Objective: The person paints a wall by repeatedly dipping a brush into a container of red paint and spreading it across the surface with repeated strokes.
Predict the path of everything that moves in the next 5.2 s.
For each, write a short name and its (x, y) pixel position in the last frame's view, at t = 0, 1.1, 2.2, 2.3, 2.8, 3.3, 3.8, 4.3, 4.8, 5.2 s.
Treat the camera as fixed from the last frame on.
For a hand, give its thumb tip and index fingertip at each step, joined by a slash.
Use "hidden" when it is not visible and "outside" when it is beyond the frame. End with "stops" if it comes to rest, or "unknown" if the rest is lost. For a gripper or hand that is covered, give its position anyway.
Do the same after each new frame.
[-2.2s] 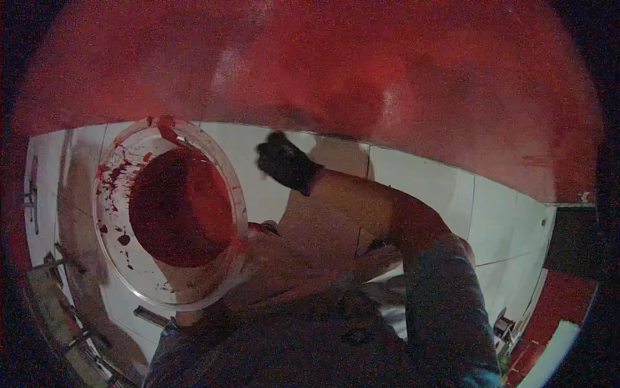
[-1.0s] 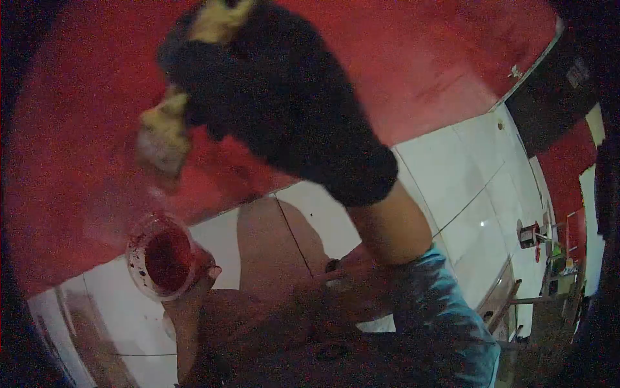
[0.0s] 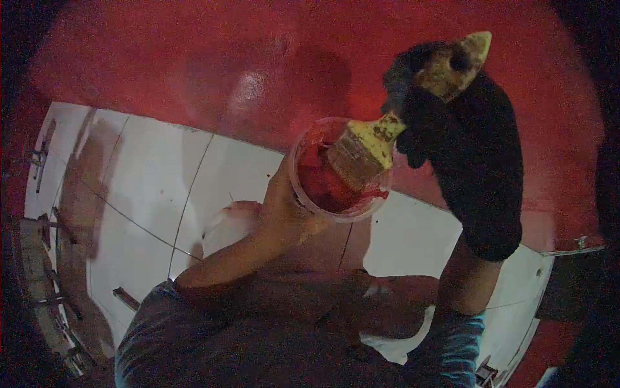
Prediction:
clear plastic cup of red paint: (334, 173) (328, 175) (465, 196) (463, 188) (394, 140) (349, 142) (306, 147) (332, 173) (344, 182) (354, 189)
yellow-handled paintbrush: (392, 126) (435, 149) (499, 232) (508, 233) (515, 219) (502, 221) (479, 220) (471, 218) (474, 212) (541, 201)
left hand: (343, 217)/(317, 142) (339, 213)/(340, 166) (465, 222)/(458, 211) (462, 216)/(454, 206) (401, 179)/(388, 173) (355, 181)/(343, 171) (310, 188)/(302, 176) (359, 200)/(352, 186) (376, 206)/(371, 189) (382, 216)/(380, 198)
right hand: (407, 90)/(401, 75) (460, 165)/(464, 134) (494, 244)/(497, 240) (502, 241)/(504, 239) (514, 226)/(513, 225) (503, 229)/(501, 228) (478, 220)/(477, 221) (471, 224)/(465, 224) (474, 218)/(472, 217) (532, 201)/(533, 202)

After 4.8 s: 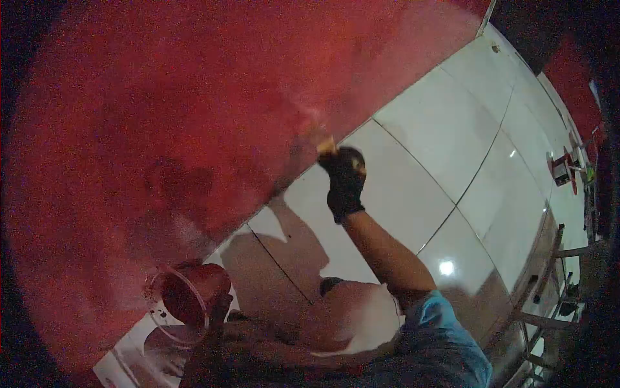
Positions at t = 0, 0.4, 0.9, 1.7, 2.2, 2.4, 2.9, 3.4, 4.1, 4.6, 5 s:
clear plastic cup of red paint: (187, 300) (191, 300) (190, 298) (198, 299) (225, 281) (222, 269) (212, 257) (219, 251) (226, 245) (224, 251) (219, 253)
yellow-handled paintbrush: (328, 148) (334, 47) outside (354, 89) (320, 166) (275, 179) (141, 277) (178, 246) (264, 192) (174, 261) (176, 256)
left hand: (230, 279)/(219, 268) (237, 283)/(226, 270) (237, 282)/(227, 264) (228, 292)/(219, 271) (245, 279)/(252, 263) (205, 280)/(214, 250) (239, 272)/(202, 231) (247, 269)/(201, 237) (230, 253)/(213, 221) (245, 265)/(208, 233) (245, 271)/(205, 236)
right hand: (336, 151)/(333, 154) (321, 70)/(326, 67) (384, 6)/outside (361, 96)/(356, 99) (339, 173)/(338, 155) (299, 169)/(289, 175) (130, 267)/(131, 257) (170, 236)/(167, 222) (281, 195)/(275, 167) (169, 251)/(161, 231) (164, 248)/(167, 230)

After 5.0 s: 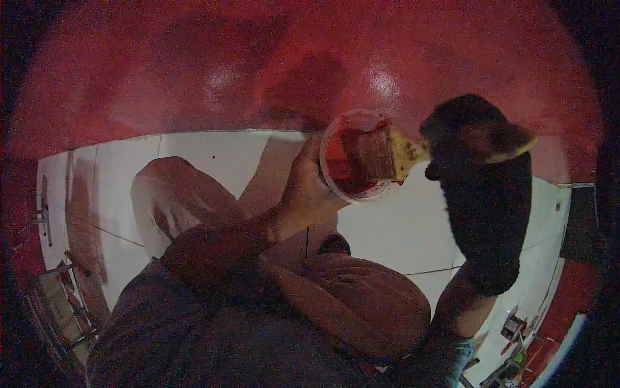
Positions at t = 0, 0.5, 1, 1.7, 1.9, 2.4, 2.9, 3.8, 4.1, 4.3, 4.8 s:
clear plastic cup of red paint: (355, 157) (350, 153) (339, 150) (291, 143) (293, 142) (291, 147) (305, 149) (277, 146) (282, 146) (293, 145) (356, 130)
yellow-handled paintbrush: (422, 151) (433, 159) (432, 163) (446, 134) (505, 126) (499, 117) (533, 121) (423, 134) (562, 85) (545, 84) (485, 146)
left hand: (372, 195)/(350, 129) (367, 177)/(351, 116) (366, 178)/(347, 126) (317, 152)/(289, 123) (313, 172)/(293, 123) (324, 180)/(303, 128) (329, 198)/(316, 133) (287, 169)/(285, 124) (274, 144)/(301, 135) (272, 136)/(321, 131) (376, 173)/(371, 108)
right hand: (433, 137)/(437, 122) (454, 176)/(454, 153) (443, 181)/(446, 165) (443, 141)/(444, 148) (485, 131)/(486, 130) (472, 136)/(475, 127) (523, 136)/(520, 119) (430, 142)/(426, 138) (554, 96)/(545, 85) (535, 110)/(524, 103) (490, 170)/(491, 158)

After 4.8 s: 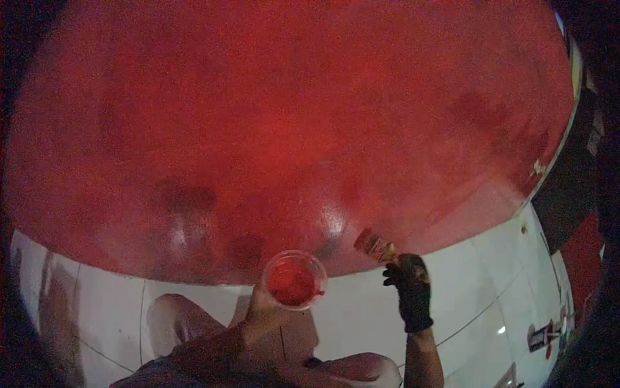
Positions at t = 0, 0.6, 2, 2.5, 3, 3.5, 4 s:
clear plastic cup of red paint: (294, 279) (319, 252) (313, 254) (317, 252) (283, 226) (271, 186) (242, 138)
yellow-handled paintbrush: (390, 256) (415, 192) (329, 201) (336, 190) (353, 193) (345, 146) (317, 5)
left hand: (310, 302)/(302, 263) (328, 281)/(306, 237) (346, 337)/(347, 305) (375, 349)/(384, 330) (300, 266)/(274, 206) (290, 238)/(265, 179) (252, 196)/(218, 139)
right hand: (399, 269)/(398, 261) (449, 196)/(440, 185) (358, 164)/(357, 149) (357, 158)/(349, 140) (366, 188)/(360, 173) (367, 156)/(358, 121) (328, 10)/(337, 4)

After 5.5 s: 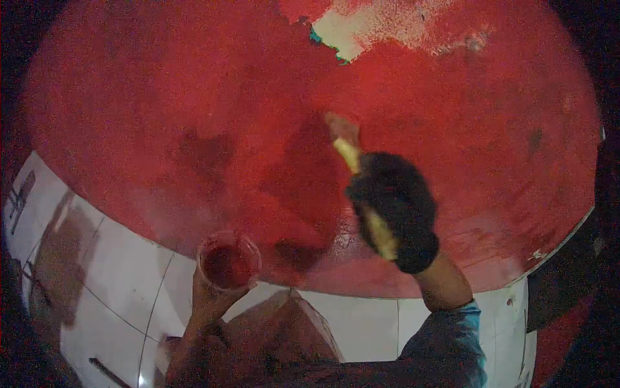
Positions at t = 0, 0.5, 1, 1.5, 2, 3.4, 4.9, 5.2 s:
clear plastic cup of red paint: (229, 263) (233, 257) (230, 258) (230, 255) (235, 256) (237, 243) (327, 105) (263, 199)
yellow-handled paintbrush: (353, 160) (378, 110) (353, 70) (378, 36) (379, 6) (245, 204) (425, 18) (314, 88)
left hand: (260, 283)/(222, 241) (258, 278)/(223, 236) (257, 281)/(225, 240) (253, 277)/(221, 237) (259, 277)/(224, 235) (249, 265)/(219, 229) (350, 158)/(314, 112) (286, 241)/(243, 179)
right hand: (368, 177)/(369, 166) (380, 130)/(377, 116) (356, 89)/(351, 78) (368, 59)/(363, 48) (363, 38)/(357, 20) (251, 194)/(252, 189) (443, 23)/(437, 18) (326, 88)/(323, 83)

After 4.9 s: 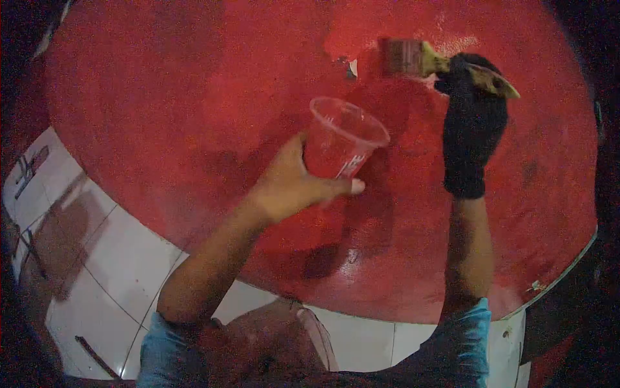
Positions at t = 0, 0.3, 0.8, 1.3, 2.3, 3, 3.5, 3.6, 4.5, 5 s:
clear plastic cup of red paint: (342, 141) (276, 219) (213, 252) (221, 253) (228, 269) (232, 272) (234, 289) (237, 294) (368, 317) (232, 313)
yellow-handled paintbrush: (438, 64) (332, 126) (316, 105) (333, 83) (442, 107) (405, 152) (404, 201) (434, 210) (442, 296) (597, 188)
left hand: (358, 191)/(330, 144) (293, 259)/(259, 199) (236, 275)/(201, 235) (238, 277)/(210, 240) (248, 292)/(223, 253) (252, 296)/(225, 256) (254, 313)/(232, 276) (256, 316)/(234, 277) (415, 368)/(347, 257) outside/(230, 262)
right hand: (454, 70)/(449, 64) (343, 127)/(341, 122) (327, 103)/(328, 93) (340, 95)/(339, 84) (438, 128)/(439, 116) (406, 178)/(403, 170) (431, 214)/(427, 208) (446, 217)/(445, 216) (450, 318)/(450, 307) unknown

